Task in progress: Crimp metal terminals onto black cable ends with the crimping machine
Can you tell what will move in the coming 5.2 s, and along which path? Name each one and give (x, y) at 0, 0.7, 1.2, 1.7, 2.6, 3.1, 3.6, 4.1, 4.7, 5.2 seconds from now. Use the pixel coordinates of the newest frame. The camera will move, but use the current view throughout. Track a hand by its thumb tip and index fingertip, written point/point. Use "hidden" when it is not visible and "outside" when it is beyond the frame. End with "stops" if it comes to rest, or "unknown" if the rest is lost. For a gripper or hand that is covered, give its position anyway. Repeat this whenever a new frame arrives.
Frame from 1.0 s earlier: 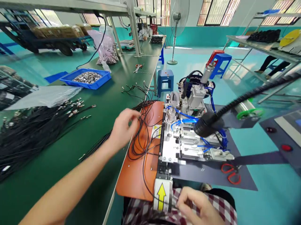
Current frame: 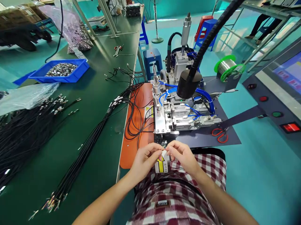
thin black cable: (139, 136) (139, 135) (139, 135) (134, 138) (134, 137) stops
left hand: (162, 150)/(164, 152) (163, 147)/(161, 149) (164, 147)/(161, 150) (161, 149)/(160, 148) (159, 145)/(163, 142) stops
right hand: (167, 147)/(167, 152) (163, 149)/(164, 153) (164, 145)/(163, 147) (165, 144)/(167, 149) (166, 140)/(169, 144) stops

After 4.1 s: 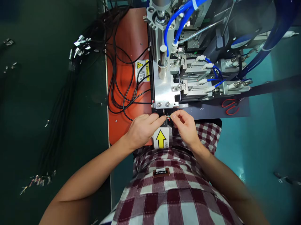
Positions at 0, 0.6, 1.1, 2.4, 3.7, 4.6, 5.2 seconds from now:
thin black cable: (123, 108) (123, 108) (123, 107) (124, 105) (124, 105) (125, 103) (127, 103)
left hand: (160, 121)/(165, 117) (160, 122)/(165, 118) (160, 122)/(164, 117) (159, 122)/(163, 119) (158, 127)/(164, 119) (157, 125)/(167, 118) (156, 125)/(168, 118)

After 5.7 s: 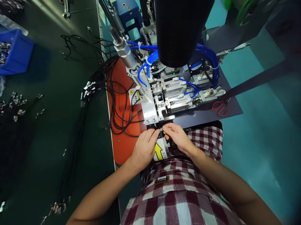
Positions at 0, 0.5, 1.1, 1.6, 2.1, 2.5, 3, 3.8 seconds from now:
thin black cable: (122, 124) (121, 127) (120, 114) (120, 114) (120, 114) (120, 114) (122, 119) (121, 119)
left hand: (154, 139)/(160, 130) (144, 142)/(151, 131) (138, 147)/(143, 134) (135, 128)/(138, 118) (135, 129)/(138, 119) (125, 132)/(128, 126) (119, 130)/(121, 126) (115, 129)/(117, 125)
right hand: (161, 125)/(164, 132) (161, 126)/(164, 131) (183, 132)/(180, 136) (184, 139)/(182, 142) (186, 140)/(186, 145) (188, 138)/(187, 143) (195, 137)/(195, 140) (201, 138)/(199, 140)

